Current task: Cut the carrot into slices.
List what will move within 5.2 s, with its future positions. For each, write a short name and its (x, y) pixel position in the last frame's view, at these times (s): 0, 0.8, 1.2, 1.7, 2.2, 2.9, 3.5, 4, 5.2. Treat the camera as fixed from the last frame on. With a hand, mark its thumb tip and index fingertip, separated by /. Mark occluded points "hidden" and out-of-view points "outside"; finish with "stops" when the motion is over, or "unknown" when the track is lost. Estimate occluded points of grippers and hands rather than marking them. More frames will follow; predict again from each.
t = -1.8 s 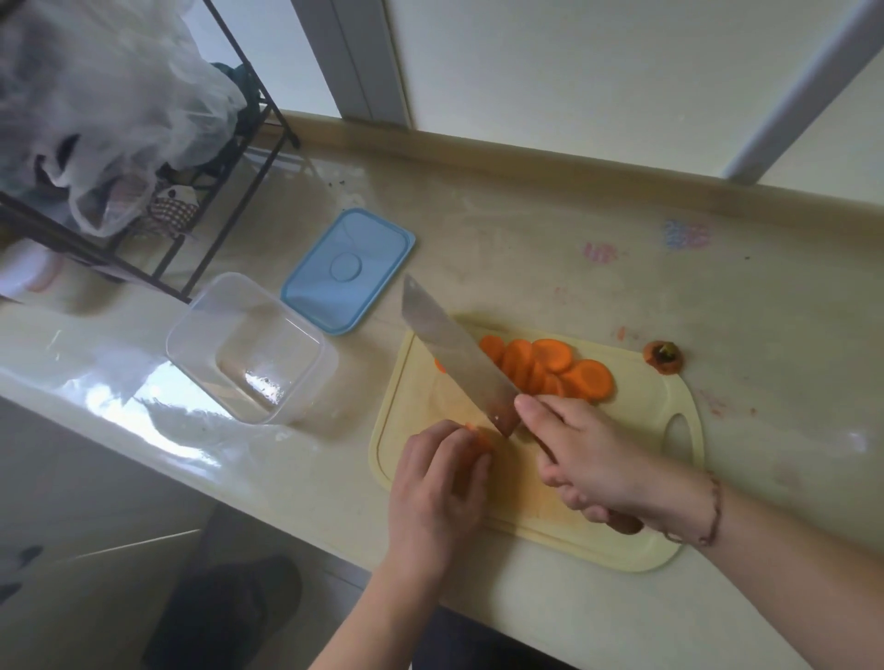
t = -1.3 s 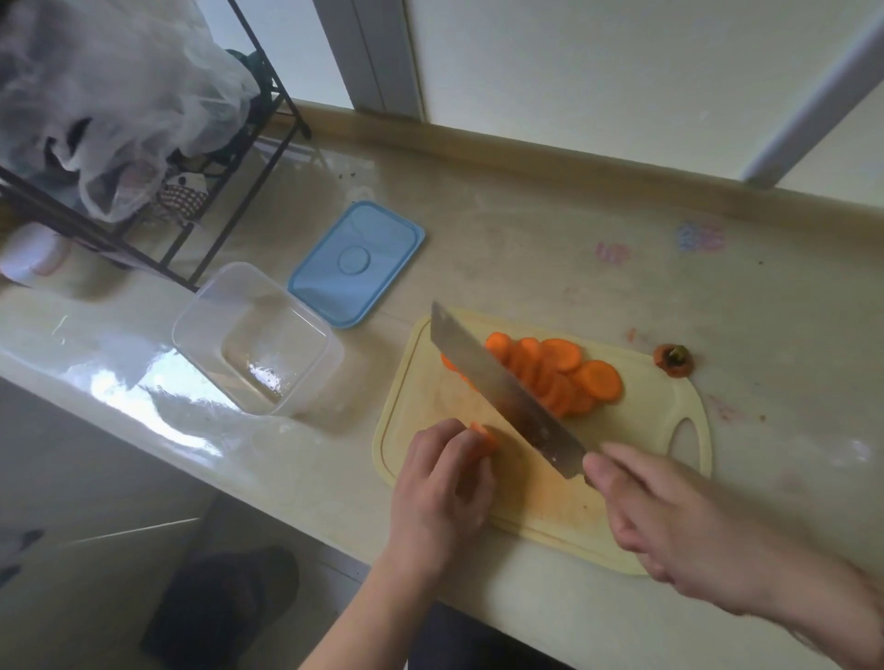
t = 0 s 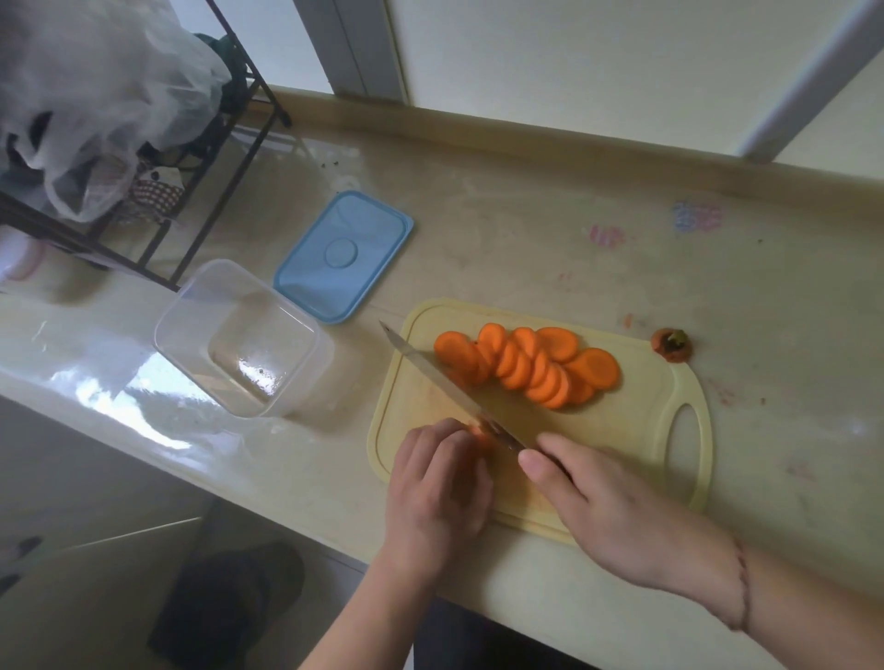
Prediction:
kitchen cleaver: (453, 391) (472, 420) (467, 412) (472, 427) (464, 411) (463, 421) (469, 443) (433, 410) (442, 432)
carrot (tapered end piece): (479, 438) (472, 435) (472, 434) (473, 433) (471, 433) (469, 434) (469, 440) (471, 438) (459, 454)
left hand: (478, 450)/(475, 436) (474, 454)/(477, 439) (469, 446)/(464, 437) (470, 448)/(473, 432) (469, 446)/(468, 433) (469, 447)/(469, 430) (473, 454)/(470, 437) (476, 459)/(471, 446) (455, 466)/(454, 459)
right hand: (521, 448)/(549, 491) (539, 477)/(564, 512) (539, 475)/(563, 513) (544, 490)/(567, 523) (532, 465)/(561, 504) (530, 477)/(555, 506) (553, 516)/(557, 528) (492, 460)/(524, 493) (515, 491)/(544, 522)

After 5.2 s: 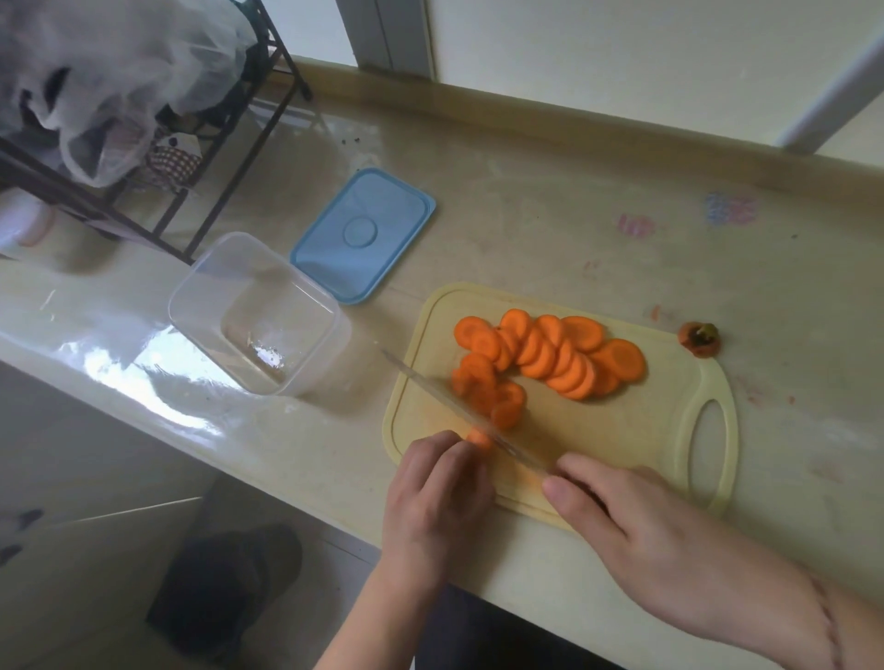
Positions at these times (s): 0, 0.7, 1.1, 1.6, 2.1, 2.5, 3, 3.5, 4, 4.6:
kitchen cleaver: (470, 416) (461, 399) (474, 427) (460, 408) (480, 436) (454, 404) (484, 452) (455, 408) (476, 456) (456, 450)
left hand: (473, 453)/(473, 446) (473, 446)/(471, 439) (480, 442)/(479, 430) (476, 443)/(471, 436) (477, 446)/(475, 434) (479, 447)/(474, 439) (475, 455)/(471, 444) (473, 457)/(468, 449) (474, 459)/(470, 445) (465, 462)/(460, 469)
right hand: (548, 478)/(573, 511) (527, 459)/(559, 498) (560, 501)/(583, 525) (533, 463)/(560, 503) (573, 507)/(564, 509) (519, 454)/(549, 496) (576, 527)/(567, 527) (525, 459)/(555, 501) (569, 523)/(566, 526) (542, 515)/(561, 533)

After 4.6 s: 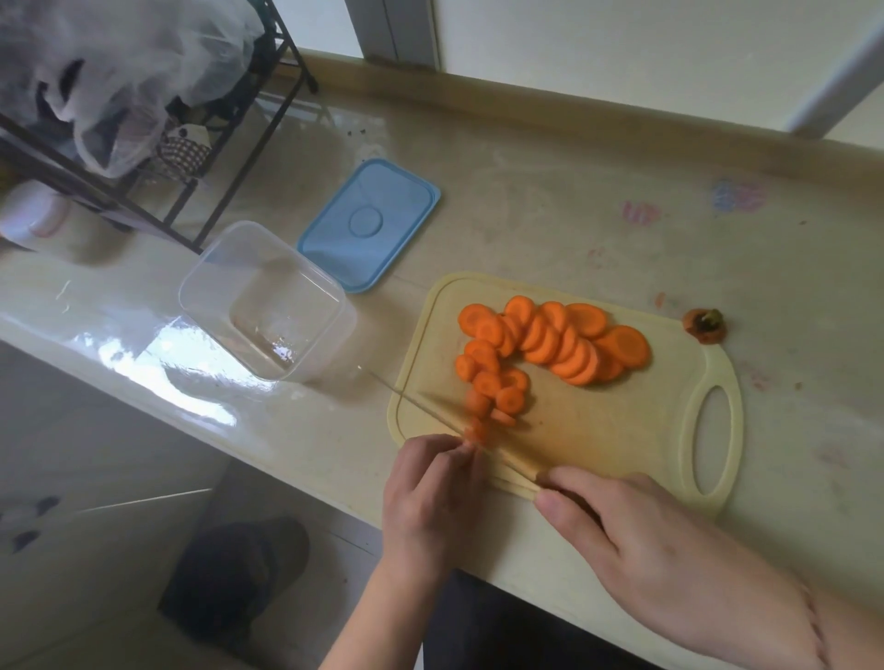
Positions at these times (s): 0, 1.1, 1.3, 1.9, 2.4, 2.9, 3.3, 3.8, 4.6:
kitchen cleaver: (459, 430) (461, 428) (467, 443) (428, 400) (451, 330) (453, 403) (433, 418) (440, 420) (435, 413)
carrot (tapered end piece): (472, 438) (471, 440) (469, 440) (471, 439) (438, 396) (441, 409) (434, 411) (418, 415) (433, 406)
left hand: (469, 446)/(464, 454) (472, 445)/(467, 443) (471, 448)/(468, 445) (472, 451)/(464, 444) (441, 406)/(434, 389) (441, 417)/(438, 417) (441, 417)/(440, 413) (421, 442)/(414, 428) (432, 416)/(428, 416)
right hand: (543, 491)/(563, 513) (545, 490)/(567, 512) (561, 509)/(553, 507) (496, 441)/(525, 474) (513, 378)/(529, 429) (507, 493)/(490, 516) (477, 495)/(484, 496) (491, 489)/(483, 484) (484, 495)/(482, 508)

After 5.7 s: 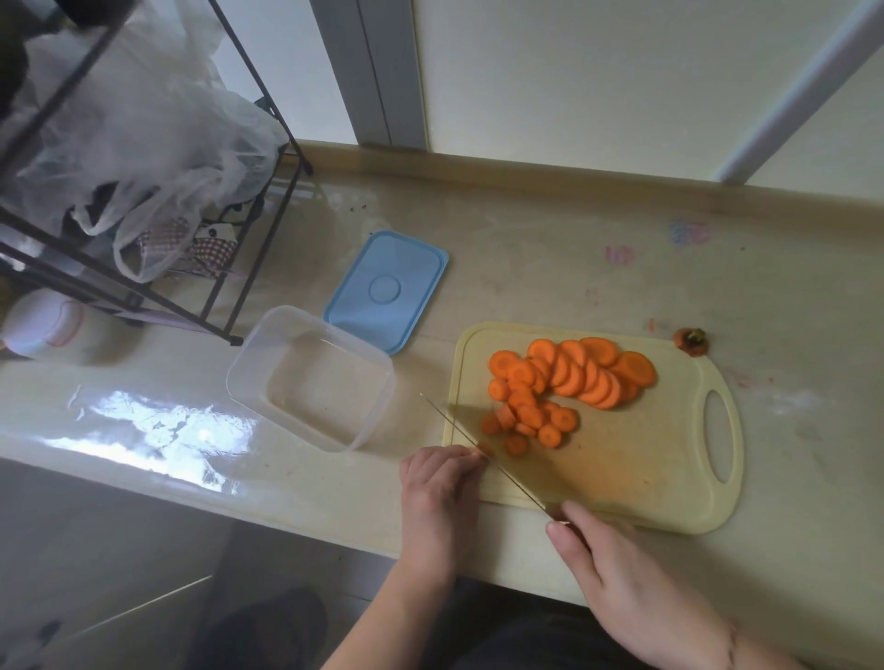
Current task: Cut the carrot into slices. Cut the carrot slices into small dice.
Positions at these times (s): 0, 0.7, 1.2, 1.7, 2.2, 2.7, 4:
kitchen cleaver: (492, 459) (504, 427) (594, 399) (719, 425) (861, 454) (731, 469) (652, 477)
carrot (tapered end piece): (482, 450) (487, 436) (474, 331) (651, 321) (664, 336) stops
large carrot slice: (634, 369) (634, 369) (634, 369) (634, 369) (646, 371) (602, 300) hidden
left hand: (477, 460)/(479, 460) (490, 449)/(484, 442) (479, 336)/(478, 328) (650, 317)/(654, 312) (661, 387)/(658, 341) (595, 296)/(591, 290) (588, 485)/(587, 468)
right hand: (559, 520)/(551, 527) (552, 486)/(568, 526) (633, 475)/(624, 546) unknown

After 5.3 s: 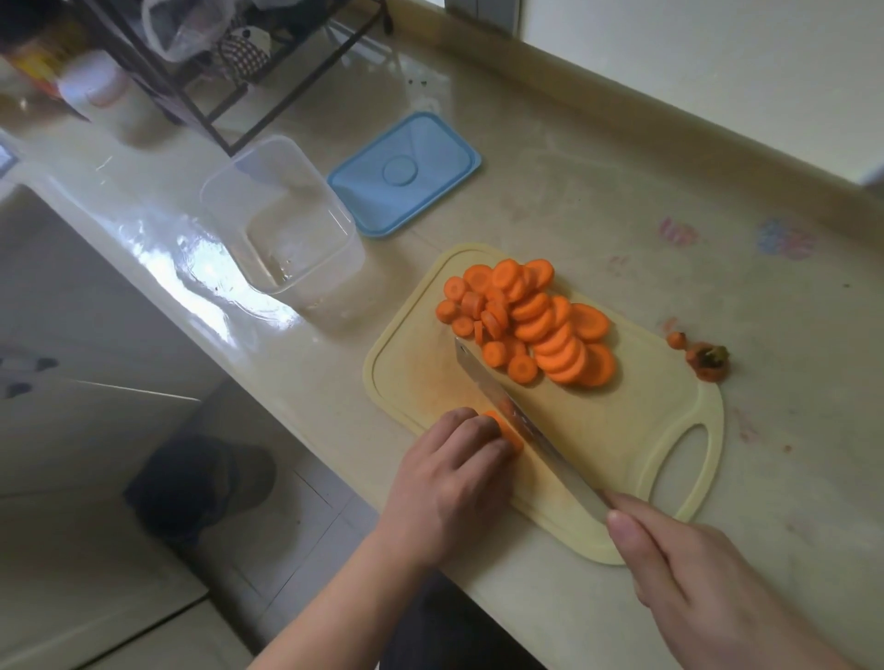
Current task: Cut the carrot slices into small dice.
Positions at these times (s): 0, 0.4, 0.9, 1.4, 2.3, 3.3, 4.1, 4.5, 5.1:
kitchen cleaver: (536, 439) (537, 463) (526, 449) (526, 470) (495, 436) (585, 453) (575, 490) (534, 460) (550, 466)
large carrot slice: (503, 431) (500, 432) (499, 435) (490, 417) (491, 425) (492, 432) stops
left hand: (503, 451)/(501, 438) (503, 453)/(504, 434) (499, 452)/(500, 440) (499, 452)/(502, 441) (492, 456)/(492, 446) (490, 453)/(489, 418) (501, 435)/(499, 411) (498, 446)/(486, 423) (490, 443)/(485, 418)
right hand: (628, 510)/(582, 474) (695, 588)/(586, 509) (617, 528)/(620, 571) (636, 579)/(576, 534) (575, 512)/(580, 560) (704, 554)/(691, 614) (729, 647)/(616, 560) (614, 570)/(559, 514) (690, 600)/(584, 519)

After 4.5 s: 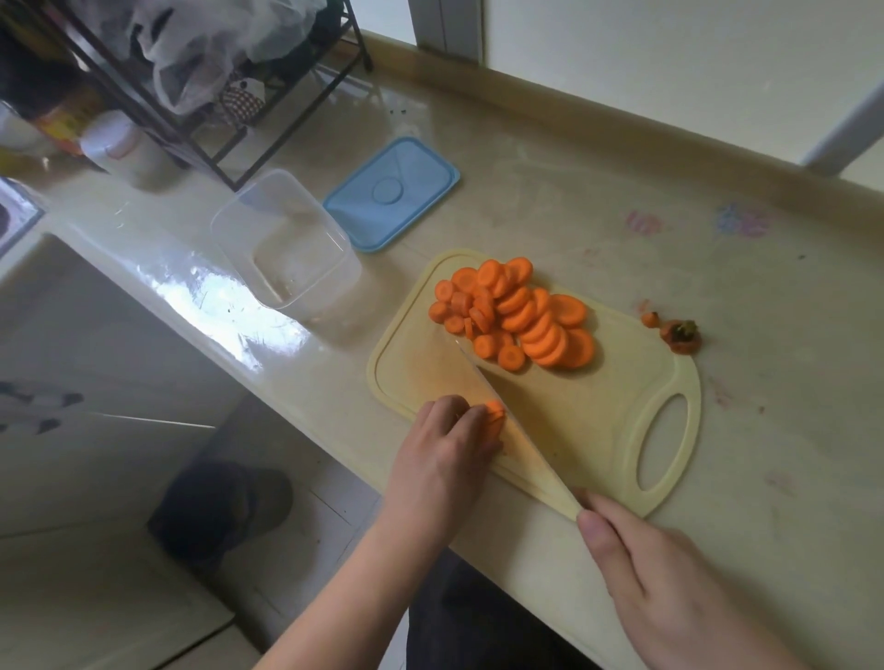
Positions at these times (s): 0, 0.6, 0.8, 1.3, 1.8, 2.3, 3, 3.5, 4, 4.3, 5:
kitchen cleaver: (522, 431) (532, 429) (530, 425) (518, 428) (521, 427) (520, 433) (509, 412) (496, 428) (518, 408) (517, 405) (511, 401)
right hand: (594, 514)/(550, 480) (645, 515)/(570, 479) (648, 514)/(569, 474) (647, 537)/(563, 489) (628, 505)/(569, 481) (623, 508)/(567, 475) (586, 469)/(557, 491) (584, 503)/(554, 482) (594, 468)/(586, 494) (600, 473)/(568, 481) (581, 459)/(581, 491)

